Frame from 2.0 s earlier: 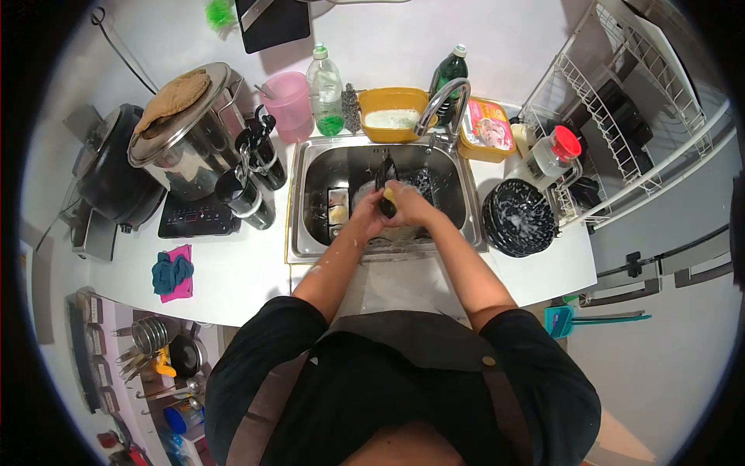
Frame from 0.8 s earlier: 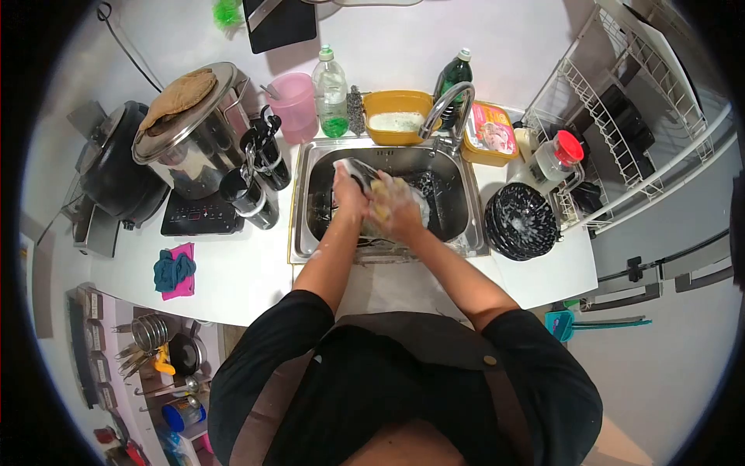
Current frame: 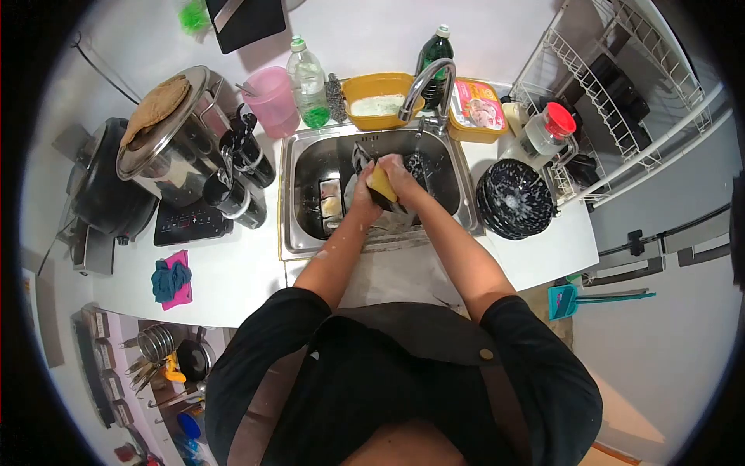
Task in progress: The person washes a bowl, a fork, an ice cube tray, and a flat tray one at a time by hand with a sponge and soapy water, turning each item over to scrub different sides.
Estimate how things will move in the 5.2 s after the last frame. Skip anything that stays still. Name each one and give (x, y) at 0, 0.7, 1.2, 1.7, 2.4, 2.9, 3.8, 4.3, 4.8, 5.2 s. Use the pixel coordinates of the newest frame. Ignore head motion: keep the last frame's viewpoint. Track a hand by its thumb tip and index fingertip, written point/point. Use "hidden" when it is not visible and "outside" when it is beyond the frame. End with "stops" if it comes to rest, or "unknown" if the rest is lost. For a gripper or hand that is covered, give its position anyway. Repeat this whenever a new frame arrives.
yellow and green sponge: (381, 183) (382, 156) (477, 189) (543, 216) (438, 185) (382, 173) (414, 175) (397, 177) (380, 180) (366, 182)
black rectangular tray: (375, 178) (379, 184) (460, 172) (523, 204) (536, 206) stops
metal fork: hidden hidden hidden hidden hidden (371, 165) (413, 162) (217, 131) hidden hidden
left hand: (368, 162)/(388, 160) (366, 158)/(384, 160) (419, 151)/(431, 152) (357, 204)/(351, 193) (374, 196)/(378, 196) (377, 179)/(380, 188) (400, 194)/(406, 212) (365, 204)/(357, 204) (366, 219)/(361, 216) (352, 208)/(351, 205)
right hand: (378, 161)/(381, 157) (376, 172)/(374, 169) (471, 203)/(469, 181) (530, 231)/(546, 214) (379, 167)/(380, 167) (390, 152)/(383, 158) (400, 184)/(402, 184) (264, 127)/(257, 124) (205, 178)/(198, 171) (363, 180)/(355, 171)

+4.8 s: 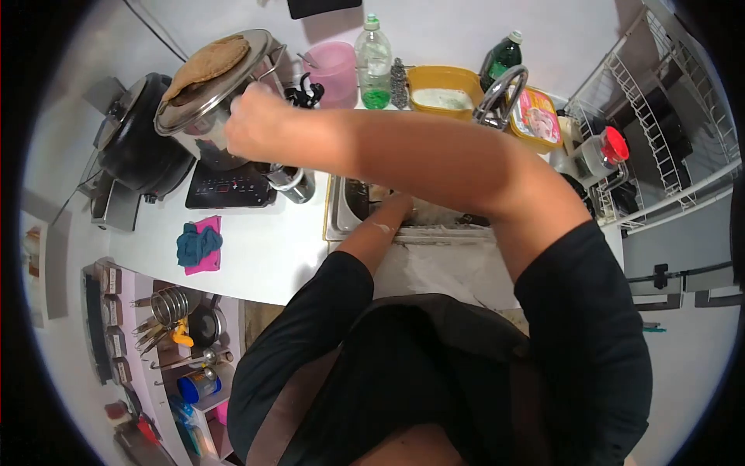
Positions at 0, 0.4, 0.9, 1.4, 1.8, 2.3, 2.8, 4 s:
yellow and green sponge: (438, 173) (424, 173) (462, 144) (456, 145) (459, 163) (335, 88) (251, 146) (460, 149)
metal fork: hidden hidden (448, 180) (447, 169) (462, 159) (299, 87) hidden hidden
left hand: (412, 209)/(407, 205) (403, 197)/(402, 194) (439, 193)/(439, 203) (441, 188)/(441, 195) (438, 190)/(441, 202) (421, 186)/(429, 192) (394, 186)/(397, 191) (397, 202)/(371, 193)
right hand: (266, 142)/(257, 133) (425, 170)/(418, 160) (461, 133)/(457, 145) (454, 139)/(455, 140) (445, 162)/(443, 165) (346, 82)/(335, 78) (259, 132)/(260, 127) (450, 150)/(463, 144)

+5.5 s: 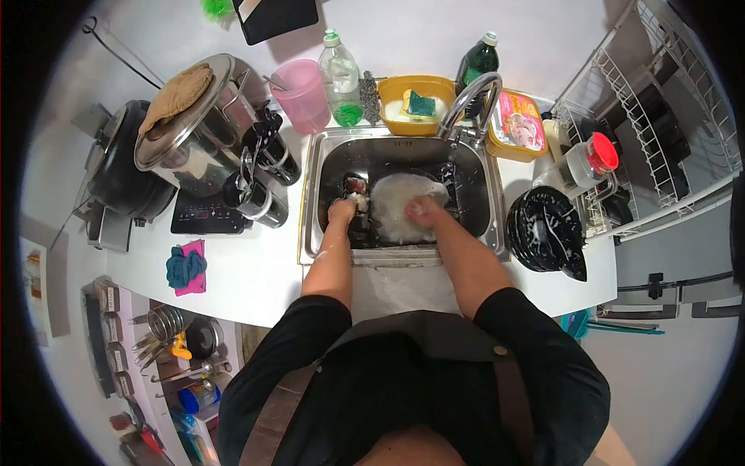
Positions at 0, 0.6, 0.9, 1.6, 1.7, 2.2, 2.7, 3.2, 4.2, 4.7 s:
black compartment tray: (355, 202) (379, 184) (379, 186) (387, 195) (388, 193) (387, 204) (386, 196) (391, 195) (398, 201) (386, 196)
left hand: (350, 204)/(344, 202) (377, 174)/(396, 177) (383, 178)/(395, 180) (404, 207)/(389, 180) (406, 207)/(390, 180) (384, 181)/(395, 193) (379, 178)/(394, 188) (387, 180)/(398, 189) (407, 200)/(403, 194) (398, 191)/(386, 183)
right hand: (415, 196)/(412, 200) (387, 192)/(377, 185) (397, 190)/(385, 182) (401, 202)/(396, 188) (401, 202)/(397, 192) (394, 190)/(390, 185) (394, 199)/(386, 189) (398, 202)/(389, 186) (411, 192)/(405, 178) (416, 191)/(414, 193)

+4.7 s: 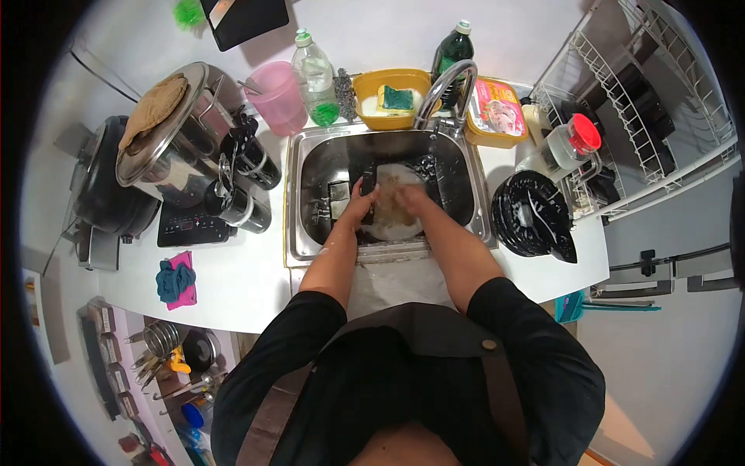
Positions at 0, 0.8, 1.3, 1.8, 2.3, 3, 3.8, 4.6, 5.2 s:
black compartment tray: (368, 192) (380, 189) (380, 190) (377, 186) (367, 194) (372, 194) (376, 189) (379, 195) (386, 179)
left hand: (379, 186)/(367, 180) (383, 187)/(382, 180) (388, 194)/(382, 177) (387, 194)/(381, 179) (370, 179)/(366, 184) (363, 176)/(381, 184) (371, 177)/(384, 189) (378, 189)/(387, 193) (384, 203)/(372, 173)
right hand: (398, 185)/(396, 187) (403, 187)/(392, 169) (398, 169)/(388, 156) (394, 177)/(386, 168) (378, 189)/(374, 184) (376, 199)/(369, 184) (390, 178)/(382, 175) (399, 177)/(398, 176) (396, 160)/(386, 156)

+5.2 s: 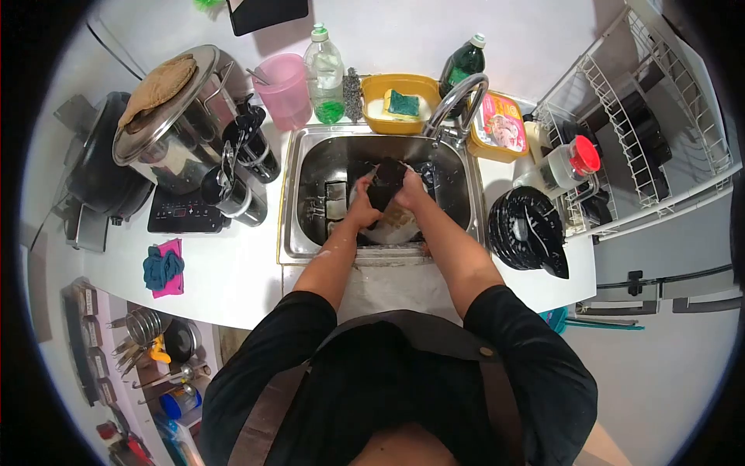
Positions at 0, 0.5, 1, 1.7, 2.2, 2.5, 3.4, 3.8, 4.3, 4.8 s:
yellow and green sponge: (402, 105) (392, 106) (404, 107) (413, 92) (370, 174) (365, 186) (368, 188) (374, 201) (375, 187) (372, 208)
black compartment tray: (385, 183) (366, 194) (364, 186) (365, 178) (359, 186) (369, 189) (367, 188) (365, 185) (368, 185) (359, 184)
left hand: (382, 206)/(372, 175) (370, 179)/(373, 184) (361, 172)/(375, 184) (346, 167)/(374, 170) (341, 173)/(375, 173) (345, 173)/(377, 175) (355, 172)/(379, 176) (361, 174)/(357, 175) (364, 175)/(365, 175) (354, 172)/(360, 171)
right hand: (397, 164)/(387, 160) (394, 108)/(391, 102) (406, 112)/(402, 101) (409, 76)/(408, 87) (369, 182)/(375, 171) (364, 191)/(365, 177) (367, 194)/(366, 186) (375, 202)/(376, 189) (373, 195)/(372, 184) (376, 215)/(372, 208)

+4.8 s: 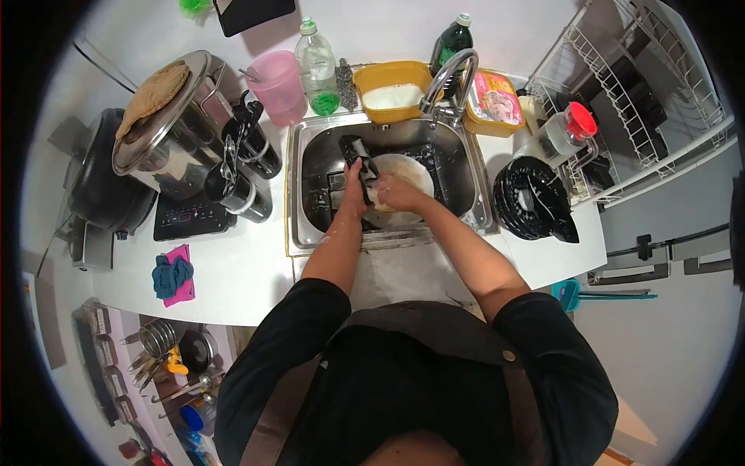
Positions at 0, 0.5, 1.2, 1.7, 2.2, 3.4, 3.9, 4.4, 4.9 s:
yellow and green sponge: (376, 193) (386, 182) (391, 178) (389, 187) (383, 153) (401, 148) (408, 146) (397, 137) (421, 138)
black compartment tray: (361, 170) (361, 168) (379, 170) (376, 168) (385, 180) (383, 169) (390, 167) (383, 174) (381, 165)
left hand: (356, 159)/(361, 157) (357, 157)/(361, 158) (366, 159)/(378, 162) (369, 163)/(378, 164) (384, 189)/(400, 183) (396, 192)/(376, 150) (403, 197)/(381, 151) (398, 184)/(380, 160) (394, 174)/(395, 157)
right hand: (381, 199)/(377, 193) (385, 194)/(383, 189) (390, 184)/(386, 175) (386, 172)/(386, 170) (390, 162)/(384, 149) (391, 136)/(390, 136) (388, 143)/(390, 142) (381, 130)/(378, 133) (426, 121)/(415, 118)

